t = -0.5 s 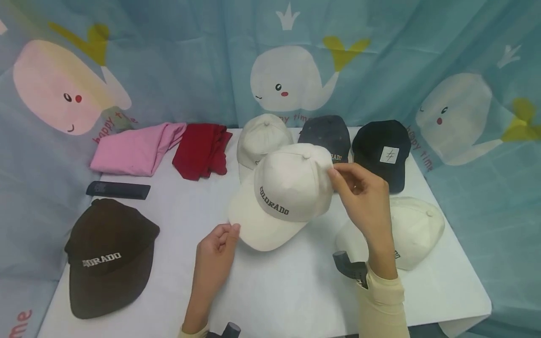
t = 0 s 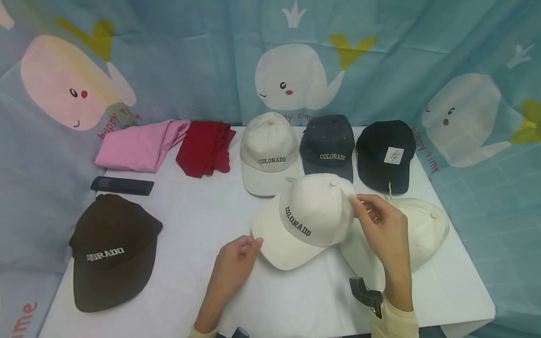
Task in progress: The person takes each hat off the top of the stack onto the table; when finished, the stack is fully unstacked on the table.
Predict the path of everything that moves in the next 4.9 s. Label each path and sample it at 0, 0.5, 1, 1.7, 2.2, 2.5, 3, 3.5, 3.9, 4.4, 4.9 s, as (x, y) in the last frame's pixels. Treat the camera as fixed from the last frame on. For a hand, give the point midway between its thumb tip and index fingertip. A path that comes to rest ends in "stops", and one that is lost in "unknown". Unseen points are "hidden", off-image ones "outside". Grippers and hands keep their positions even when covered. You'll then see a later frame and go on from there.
white Colorado cap: (304, 219) (306, 228) (299, 231) (296, 237) stops
brown Colorado cap: (114, 251) (114, 251) (114, 251) (114, 251) (114, 251) (114, 251) (114, 251) (106, 252) (105, 253) (115, 249) (139, 227)
left hand: (256, 247) (259, 256) (251, 264) (244, 268) (151, 261) (75, 309) (72, 334) (78, 325) (82, 324) (74, 323) (85, 297)
right hand: (351, 200) (347, 206) (341, 212) (341, 216) (279, 168) (166, 170) (113, 191) (116, 213) (104, 209) (116, 191) (150, 159)

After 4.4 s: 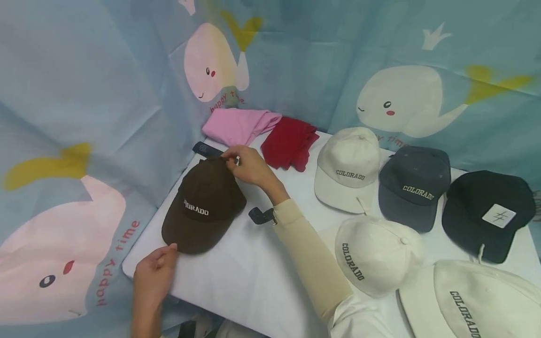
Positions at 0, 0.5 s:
brown Colorado cap: (204, 206) (227, 195)
left hand: (166, 249) (180, 234)
right hand: (219, 160) (255, 143)

